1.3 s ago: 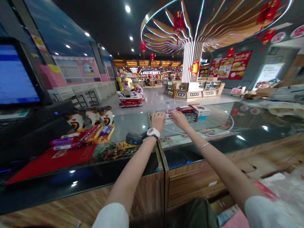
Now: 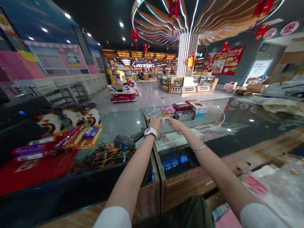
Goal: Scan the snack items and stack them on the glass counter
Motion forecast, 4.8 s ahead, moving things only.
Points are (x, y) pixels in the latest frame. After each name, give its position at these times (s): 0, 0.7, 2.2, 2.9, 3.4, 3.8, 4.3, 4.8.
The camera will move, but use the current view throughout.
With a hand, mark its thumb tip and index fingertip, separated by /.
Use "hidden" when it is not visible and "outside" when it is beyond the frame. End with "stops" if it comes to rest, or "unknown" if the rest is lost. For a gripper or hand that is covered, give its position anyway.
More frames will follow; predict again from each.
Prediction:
black barcode scanner: (127, 142) (127, 142) (120, 130) (126, 135) (121, 139) (113, 143) (114, 134) (112, 143)
left hand: (160, 121)/(162, 121) (155, 125)/(155, 116) (134, 124)/(136, 119) (146, 132)/(148, 121) (145, 135)/(146, 125) (134, 131)/(131, 121) (128, 128)/(125, 119) (126, 138)/(131, 128)
right hand: (169, 125)/(164, 120) (163, 127)/(158, 117) (138, 102)/(138, 102) (174, 97)/(175, 94) (171, 115)/(169, 111) (147, 137)/(139, 129) (142, 114)/(140, 116) (130, 104)/(131, 104)

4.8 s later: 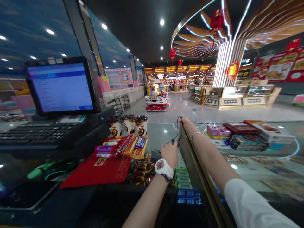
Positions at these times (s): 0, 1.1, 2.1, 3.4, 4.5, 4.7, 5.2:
black barcode scanner: (159, 154) (185, 157) (185, 146) (185, 150) stops
purple and white candy stick: (142, 142) (142, 142) (142, 142) (145, 145) (171, 151) (180, 153) (189, 151)
left hand: (173, 152)/(177, 142) (178, 149)/(181, 141) (171, 151)/(174, 145) (142, 150)/(143, 144) (170, 156)/(172, 150) (179, 155)/(181, 150) (184, 153)/(186, 150)
right hand: (174, 115)/(174, 115) (185, 170)/(178, 151) (188, 147)/(179, 138) (149, 143)/(142, 140) (178, 150)/(171, 144) (187, 154)/(180, 147) (193, 154)/(187, 148)

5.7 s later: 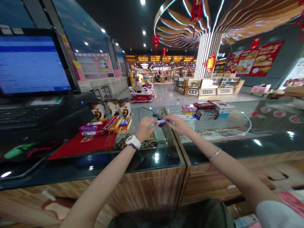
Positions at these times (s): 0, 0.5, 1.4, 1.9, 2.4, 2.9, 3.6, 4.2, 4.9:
black barcode scanner: (161, 123) (164, 122) (163, 131) (171, 112) (156, 128) (156, 128) (155, 129) (155, 132) (157, 130)
purple and white candy stick: (162, 121) (152, 116) (149, 117) (147, 117) (144, 117) (145, 117) (145, 116) (145, 117) (149, 115)
left hand: (157, 124)/(157, 123) (148, 120)/(148, 119) (146, 120)/(146, 119) (144, 121)/(144, 119) (142, 120)/(142, 119) (141, 121)/(142, 120) (141, 121)/(142, 120) (142, 120)/(142, 119) (145, 119)/(145, 117)
right hand: (168, 122)/(162, 119) (171, 125)/(160, 118) (166, 132)/(158, 128) (165, 123)/(164, 122) (160, 136)/(157, 128) (160, 135)/(159, 128) (159, 137)/(157, 128) (165, 132)/(153, 129) (167, 123)/(159, 117)

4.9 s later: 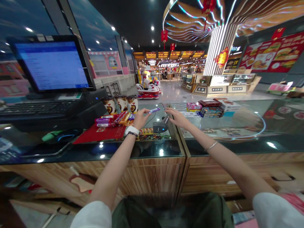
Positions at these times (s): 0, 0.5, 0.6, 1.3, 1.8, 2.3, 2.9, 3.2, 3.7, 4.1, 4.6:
purple and white candy stick: (154, 111) (185, 116) (191, 118) (212, 124) (213, 122) (212, 121) (211, 119) stops
left hand: (151, 114)/(150, 112) (180, 118)/(179, 116) (185, 120)/(185, 118) (207, 124)/(209, 124) (207, 124)/(209, 122) (207, 120)/(207, 117) (206, 121)/(207, 116) (201, 124)/(204, 116) (164, 127)/(166, 118) (139, 124)/(140, 116) (132, 122)/(132, 115)
right hand: (170, 118)/(163, 113) (188, 118)/(183, 115) (193, 120)/(188, 117) (218, 125)/(213, 123) (218, 125)/(213, 121) (209, 123)/(208, 117) (211, 122)/(209, 116) (209, 122)/(207, 113) (172, 127)/(168, 115) (146, 128)/(141, 117) (137, 118)/(132, 112)

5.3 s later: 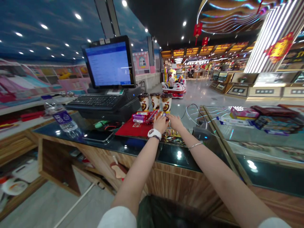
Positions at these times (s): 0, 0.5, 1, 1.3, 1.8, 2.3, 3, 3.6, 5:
black barcode scanner: (202, 132) (202, 132) (202, 132) (202, 132) (202, 132) (202, 132) (201, 130) (206, 122) (209, 118)
blue-purple candy stick: (167, 118) (167, 118) (173, 112) (188, 111) (198, 111) (197, 112) (189, 109) (189, 110) (184, 110)
left hand: (167, 121)/(168, 119) (166, 121)/(167, 121) (170, 115)/(172, 113) (184, 112)/(187, 111) (193, 114)/(194, 115) (193, 116)/(193, 116) (183, 113)/(184, 114) (183, 114)/(184, 113) (179, 113)/(181, 113)
right hand: (172, 121)/(165, 117) (171, 118)/(167, 118) (177, 111)/(173, 112) (193, 110)/(188, 110) (203, 114)/(198, 112) (204, 115)/(199, 113) (208, 131)/(194, 124) (208, 129)/(200, 120) (207, 126)/(206, 122)

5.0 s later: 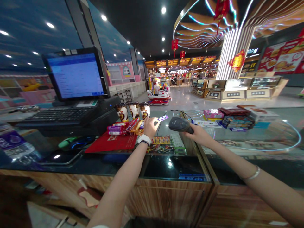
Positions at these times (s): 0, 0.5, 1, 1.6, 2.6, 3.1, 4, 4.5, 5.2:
black barcode scanner: (181, 125) (180, 128) (175, 138) (173, 134) (174, 127) stops
blue-purple candy stick: (162, 118) (162, 118) (163, 118) (164, 118) (185, 118) (221, 120) (238, 121) stops
left hand: (158, 122)/(159, 122) (158, 122)/(159, 122) (159, 122)/(159, 122) (160, 122)/(161, 121) (179, 121)/(180, 121) (215, 123)/(215, 119) (233, 124)/(233, 124) (231, 129)/(234, 126) (232, 129)/(233, 126)
right hand: (183, 133)/(182, 129) (183, 135)/(181, 130) (184, 140)/(173, 134) (181, 134)/(169, 130) (190, 120)/(185, 115) (229, 122)/(225, 118) (246, 131)/(238, 124) (241, 131)/(235, 126) (243, 131)/(239, 126)

